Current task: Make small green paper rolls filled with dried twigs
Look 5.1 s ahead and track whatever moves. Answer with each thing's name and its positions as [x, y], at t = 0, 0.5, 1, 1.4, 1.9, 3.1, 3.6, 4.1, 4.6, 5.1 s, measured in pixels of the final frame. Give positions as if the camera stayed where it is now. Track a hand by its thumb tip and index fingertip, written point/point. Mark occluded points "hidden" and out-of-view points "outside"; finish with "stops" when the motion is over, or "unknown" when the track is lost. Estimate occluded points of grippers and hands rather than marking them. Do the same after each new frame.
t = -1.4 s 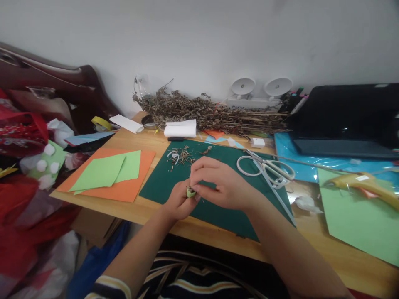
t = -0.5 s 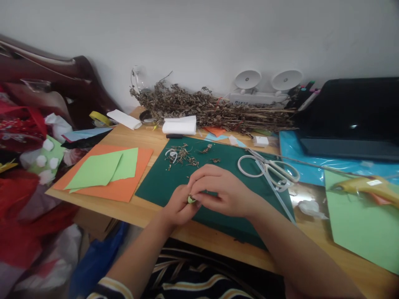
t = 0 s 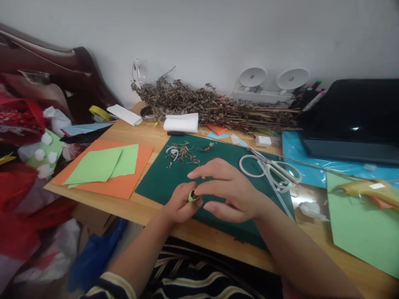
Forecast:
green paper roll filled with dried twigs: [192, 198] [190, 200] [192, 199] [191, 199] [190, 200] [193, 203] [170, 193] [116, 203] [122, 205] [136, 200]
left hand: [201, 201]/[197, 204] [198, 201]/[196, 205] [200, 201]/[198, 205] [200, 199]/[198, 203] [199, 200]/[197, 203] [200, 204]/[200, 204] [178, 195]/[178, 199] [123, 199]/[124, 203] [127, 200]/[129, 203] [125, 182]/[123, 192]
right hand: [207, 204]/[198, 198] [199, 207]/[191, 201] [210, 209]/[200, 203] [204, 205]/[195, 201] [202, 209]/[193, 206] [200, 210]/[194, 207] [218, 185]/[205, 183] [188, 176]/[190, 177] [191, 174]/[191, 175] [185, 182]/[186, 184]

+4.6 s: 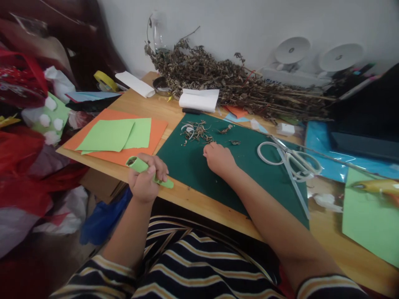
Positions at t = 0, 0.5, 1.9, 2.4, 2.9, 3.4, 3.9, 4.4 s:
green paper roll filled with dried twigs: [148, 171] [153, 172] [157, 152] [198, 140] [236, 133] [235, 138] [228, 140] [228, 140]
left hand: [155, 167]/[154, 171] [141, 153]/[141, 162] [142, 140]/[146, 141] [189, 120]/[196, 126] [233, 110]/[235, 116] [231, 117]/[232, 123] [222, 120]/[224, 127] [221, 120]/[223, 127]
right hand: [207, 153]/[206, 154] [202, 160]/[201, 162] [199, 168]/[196, 167] [216, 162]/[214, 150] [246, 165]/[238, 150] [246, 164]/[241, 149] [243, 162]/[234, 152] [239, 161]/[232, 152]

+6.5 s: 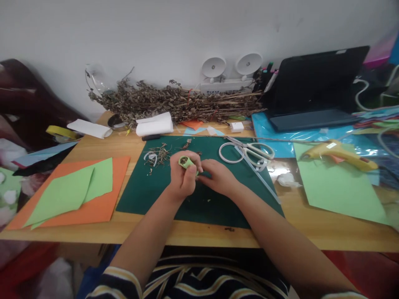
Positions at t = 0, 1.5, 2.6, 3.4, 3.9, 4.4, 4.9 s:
green paper roll filled with dried twigs: [189, 165] [178, 167] [180, 163] [234, 179] [227, 175] [228, 178] hidden
long translucent glue stick: [260, 177] [260, 177] [260, 177] [272, 177] hidden [319, 114] [309, 125]
left hand: [190, 165]/[191, 158] [171, 147]/[169, 146] [180, 142]/[178, 140] [252, 182]/[236, 187] [245, 181]/[233, 184] [248, 184]/[240, 188] unknown
right hand: [195, 176]/[195, 173] [191, 190]/[180, 185] [243, 168]/[252, 166] [280, 185]/[270, 176] [331, 96]/[310, 99] [352, 89]/[295, 151] [345, 111]/[286, 164]

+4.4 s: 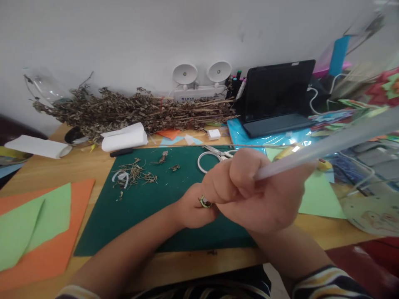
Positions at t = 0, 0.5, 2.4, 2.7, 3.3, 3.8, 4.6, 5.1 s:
long translucent glue stick: [281, 165] [270, 178] [261, 220] [262, 175] [283, 183] [254, 184] [264, 181] [259, 179]

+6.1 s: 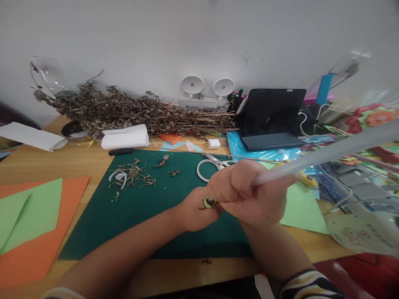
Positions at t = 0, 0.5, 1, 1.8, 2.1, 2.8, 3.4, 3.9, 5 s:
long translucent glue stick: [276, 173] [286, 169] [289, 182] [268, 188] [320, 199] [264, 187] [294, 179] [264, 188] [260, 186]
left hand: [220, 206]/[221, 211] [221, 206]/[221, 210] [219, 202]/[218, 206] [221, 204]/[211, 213] [222, 207]/[215, 212] [220, 211]/[219, 215] [218, 205]/[218, 210] [216, 210]/[221, 215] [217, 209]/[219, 214]
right hand: [301, 179]/[257, 201] [311, 171]/[260, 194] [333, 182]/[269, 202] [291, 194]/[248, 208] unknown

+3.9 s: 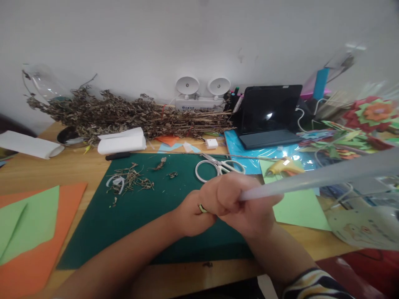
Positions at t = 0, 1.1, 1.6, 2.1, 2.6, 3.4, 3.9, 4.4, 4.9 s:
long translucent glue stick: [259, 192] [254, 191] [283, 193] [255, 189] [249, 182] [248, 182] [234, 175] [233, 176] [227, 174]
left hand: [214, 213]/[219, 218] [216, 212]/[218, 217] [218, 210]/[218, 218] [216, 212]/[224, 217] [216, 215]/[224, 218] [218, 212]/[224, 214] [221, 212]/[225, 214] [219, 209]/[223, 208] [219, 205]/[212, 220]
right hand: [282, 196]/[244, 214] [268, 187]/[238, 210] [311, 184]/[262, 214] [269, 191]/[240, 218] [262, 184]/[236, 212] [251, 186]/[233, 215] [242, 186]/[226, 212] [242, 189]/[224, 208] [232, 184]/[224, 205]

